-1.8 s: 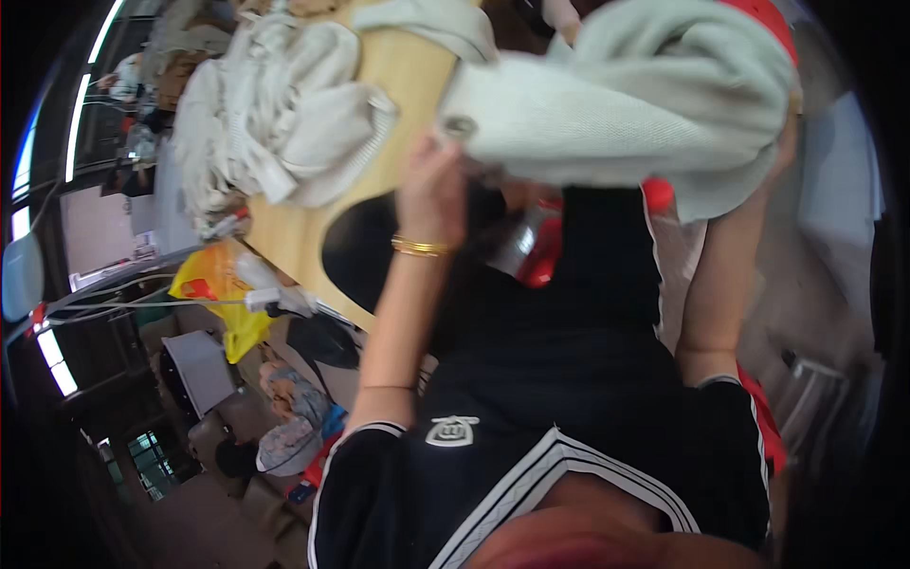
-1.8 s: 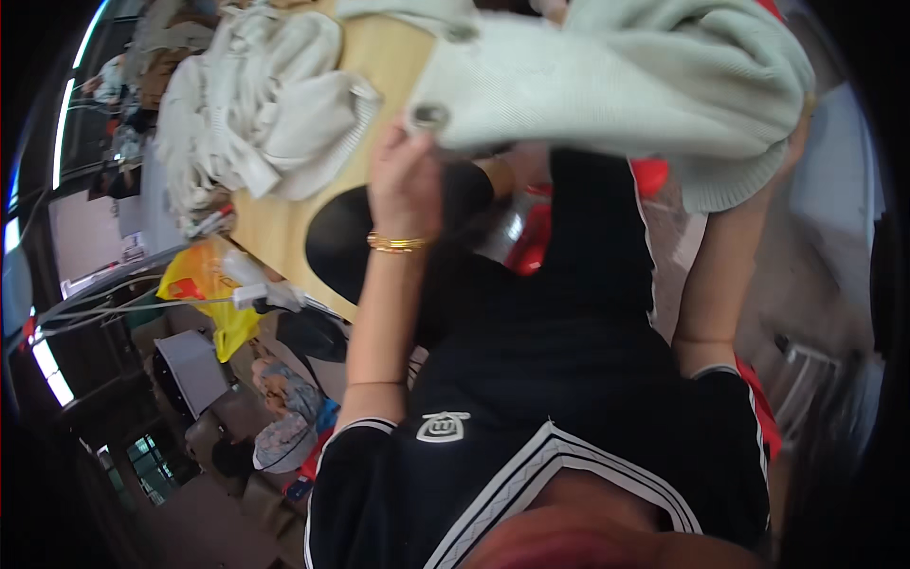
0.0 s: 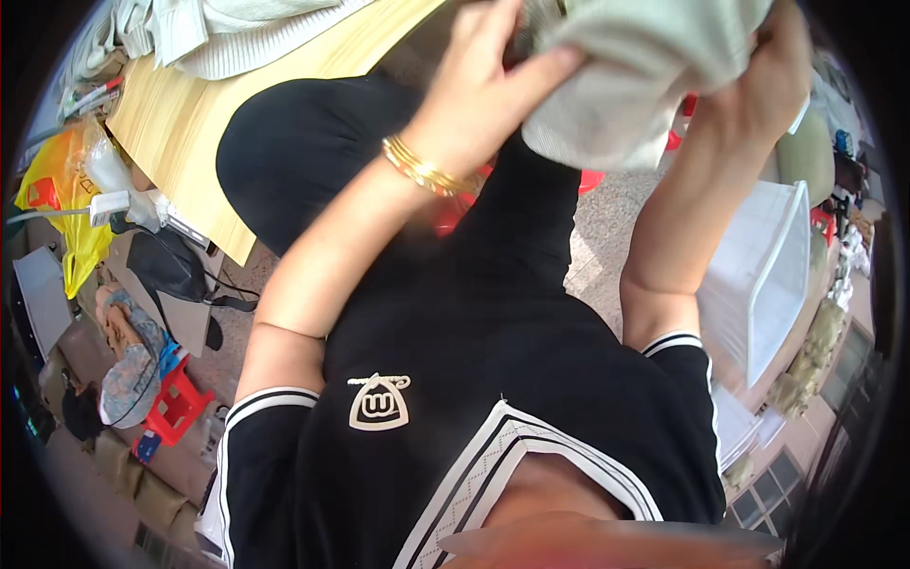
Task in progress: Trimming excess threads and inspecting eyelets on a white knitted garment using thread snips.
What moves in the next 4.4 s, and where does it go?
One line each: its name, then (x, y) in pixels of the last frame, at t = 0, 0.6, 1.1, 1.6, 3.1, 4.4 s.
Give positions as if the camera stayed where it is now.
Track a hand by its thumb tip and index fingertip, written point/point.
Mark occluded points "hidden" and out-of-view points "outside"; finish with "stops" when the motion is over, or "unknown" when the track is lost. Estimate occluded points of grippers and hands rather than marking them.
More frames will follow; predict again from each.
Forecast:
white knitted garment with buttons: (640, 71) (438, 38) (222, 89) (309, 146) (302, 151) (302, 162)
black thread snips: hidden hidden hidden (466, 77) (350, 74) (337, 99)

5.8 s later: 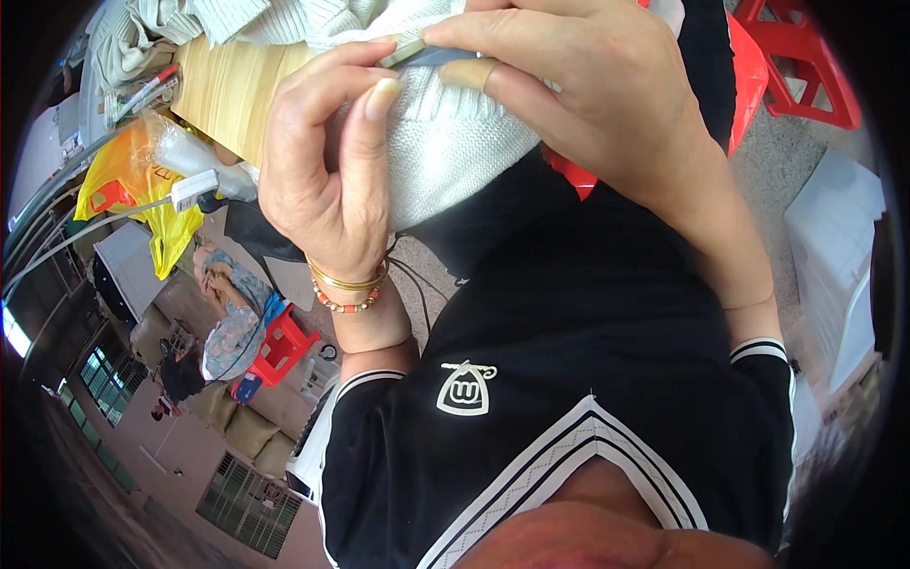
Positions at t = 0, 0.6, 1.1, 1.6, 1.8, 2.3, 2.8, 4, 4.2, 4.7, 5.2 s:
white knitted garment with buttons: (448, 131) (390, 156) (397, 164) (409, 141) (397, 156) (390, 171) (373, 191) (400, 162) (399, 162) (386, 172) (373, 178)
black thread snips: (444, 58) (567, 44) (442, 97) (482, 51) (431, 80) (405, 93) (357, 124) (383, 84) (381, 85) (395, 119) (354, 128)
left hand: (375, 83)/(370, 72) (278, 194)/(276, 182) (353, 184)/(332, 142) (341, 153)/(330, 107) (355, 167)/(316, 123) (307, 151)/(311, 128) (280, 151)/(282, 126) (360, 139)/(324, 129) (353, 132)/(324, 127) (325, 130)/(309, 124) (309, 142)/(298, 132)
right hand: (494, 68)/(474, 35) (549, 84)/(521, 18) (451, 121)/(401, 78) (470, 95)/(424, 19) (448, 117)/(386, 49) (424, 130)/(354, 61) (393, 135)/(326, 97) (375, 109)/(327, 87) (372, 111)/(314, 93) (431, 146)/(373, 79) (395, 124)/(330, 95)

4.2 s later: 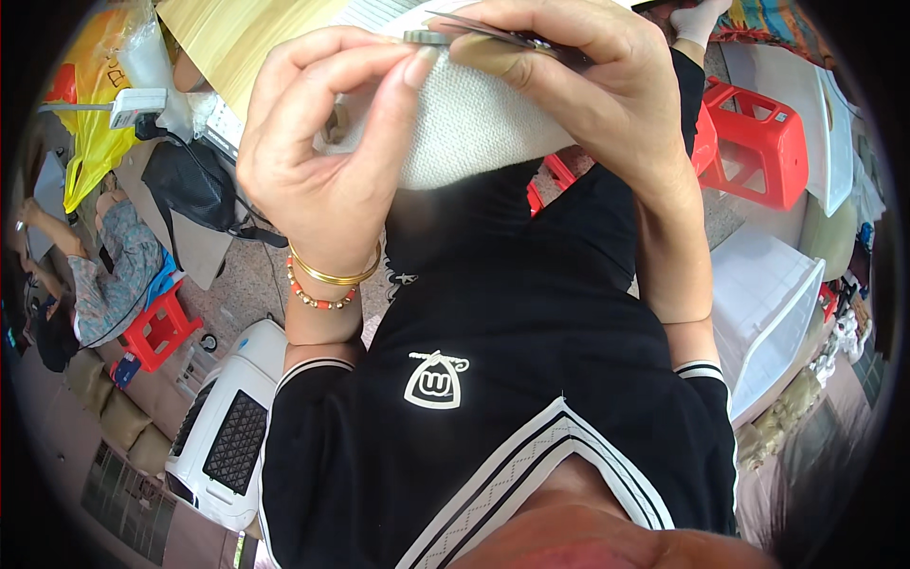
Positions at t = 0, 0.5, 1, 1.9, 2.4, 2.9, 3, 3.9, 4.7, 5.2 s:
white knitted garment with buttons: (472, 117) (452, 122) (437, 121) (435, 106) (515, 81) (494, 82) (492, 85) (444, 108) (452, 98) (426, 103)
black thread snips: (512, 40) (507, 74) (469, 60) (581, 63) (697, 39) (641, 63) (623, 83) (526, 64) (531, 64) (461, 55)
left hand: (421, 70)/(402, 48) (389, 55)/(378, 40) (364, 59)/(358, 43) (312, 145)/(328, 105) (376, 96)/(386, 37) (388, 109)/(386, 63) (397, 108)/(396, 62) (397, 92)/(391, 59) (404, 61)/(386, 42) (372, 57)/(356, 37)
right hand: (481, 57)/(439, 7) (525, 114)/(513, 31) (500, 79)/(484, 18) (505, 86)/(526, 11) (641, 34)/(643, 15) (606, 69)/outside (581, 100)/(560, 5) (495, 82)/(468, 39) (501, 111)/(502, 12) (500, 89)/(485, 18)

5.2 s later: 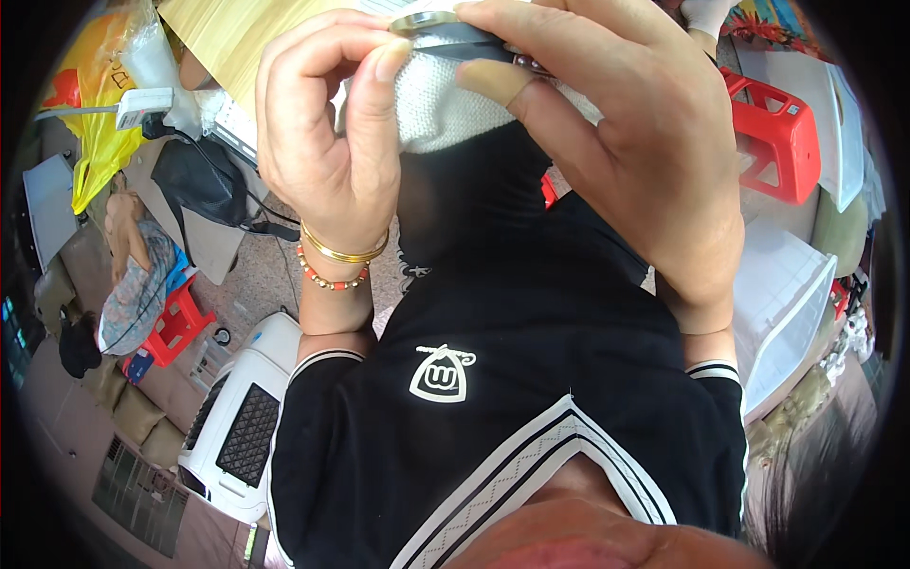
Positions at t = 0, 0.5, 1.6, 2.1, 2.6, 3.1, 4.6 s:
white knitted garment with buttons: (441, 97) (449, 95) (518, 55) (529, 67) (484, 95) (455, 86) (505, 76)
black thread snips: (476, 47) (451, 45) (723, 62) (664, 68) (533, 70) (550, 105) (616, 61)
left hand: (383, 50)/(365, 29) (407, 56)/(371, 41) (400, 167)/(357, 12) (434, 67)/(430, 37) (432, 53)/(415, 34) (387, 66)/(376, 38) (470, 27)/(452, 14)
right hand: (517, 82)/(499, 9) (510, 64)/(537, 59) (675, 50)/(686, 13) (619, 67)/(627, 13) (566, 113)/(539, 18) (523, 130)/(516, 42) (556, 92)/(586, 2)

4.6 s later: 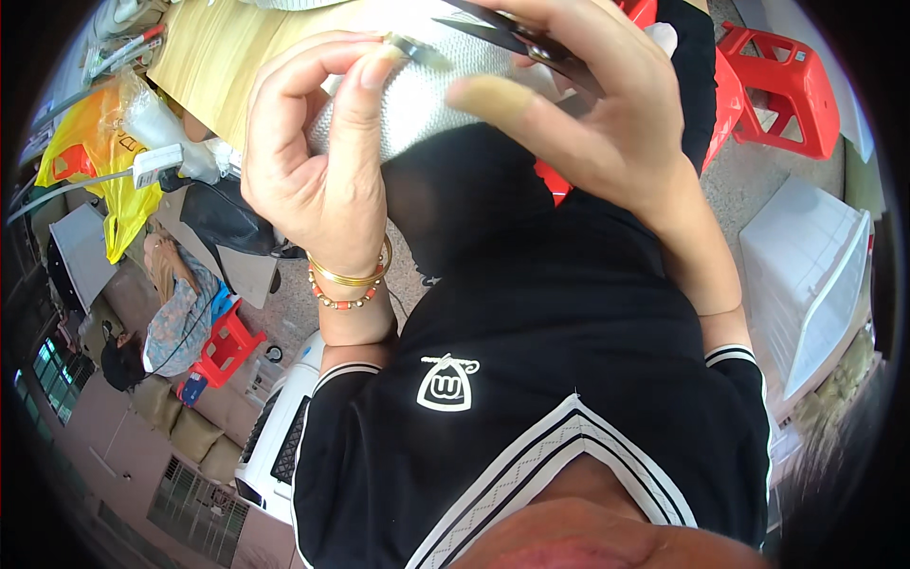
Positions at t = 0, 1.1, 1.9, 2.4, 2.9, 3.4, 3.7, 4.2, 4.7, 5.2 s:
white knitted garment with buttons: (419, 97) (434, 91) (413, 92) (417, 99) (394, 91) (394, 99) (373, 96) (338, 137) (344, 132) (330, 146)
black thread snips: (526, 43) (520, 34) (461, 55) (445, 56) (505, 62) (568, 66) (375, 151) (353, 162) (364, 149) (357, 145)
left hand: (381, 55)/(360, 49) (376, 58)/(368, 41) (360, 51)/(360, 40) (394, 74)/(377, 59) (267, 120)/(298, 99) (368, 176)/(311, 135) (358, 164)/(339, 150) (359, 193)/(343, 182) (357, 193)/(343, 183) (334, 194)/(306, 170)
right hand: (470, 99)/outside (446, 58)/(433, 17) (493, 89)/(491, 17) (477, 29)/outside (509, 97)/(494, 31) (525, 88)/(511, 19) (410, 162)/(333, 130) (406, 193)/(347, 127) (419, 172)/(347, 118) (379, 153)/(313, 130)

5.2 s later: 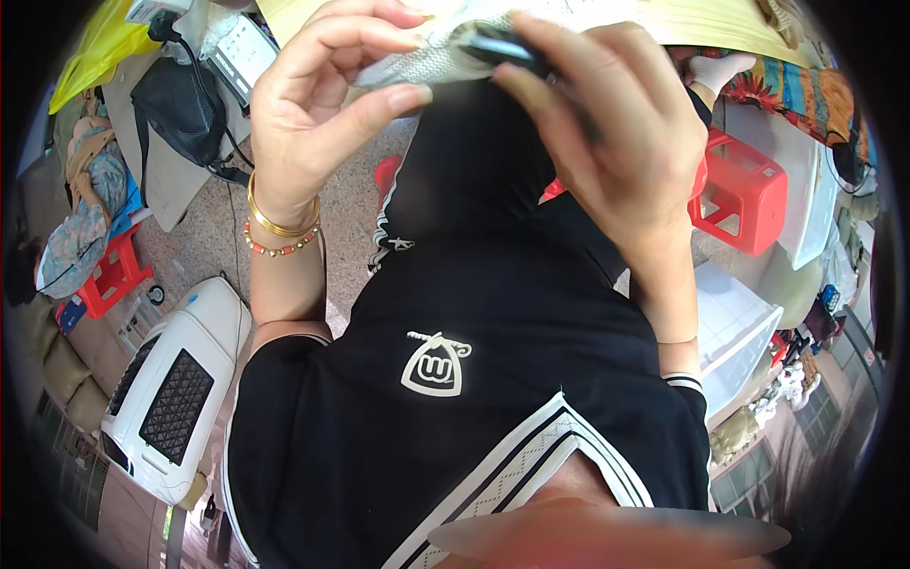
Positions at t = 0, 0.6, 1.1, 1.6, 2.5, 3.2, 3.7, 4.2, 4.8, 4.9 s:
white knitted garment with buttons: (462, 40) (563, 29) (585, 16) (572, 28) (574, 33) (500, 20) (485, 41) (518, 43) (527, 37) (521, 33)
black thread snips: (515, 54) (627, 61) (653, 46) (636, 69) (609, 49) (645, 94) (526, 97) (605, 54) stops
left hand: (399, 92)/(401, 48) (524, 27)/outside (544, 30)/outside (541, 1)/outside (553, 8)/outside (370, 13)/(402, 1) (405, 47)/outside (486, 46)/outside (493, 26)/(502, 10) (493, 22)/(498, 2)
right hand: (508, 75)/(506, 12) (581, 50)/(593, 18) (610, 45)/(616, 15) (614, 97)/(652, 36) (605, 78)/(639, 32) (609, 103)/(628, 51) (533, 102)/(515, 28) (556, 55)/(572, 22) (569, 46)/(567, 2) (571, 41)/outside

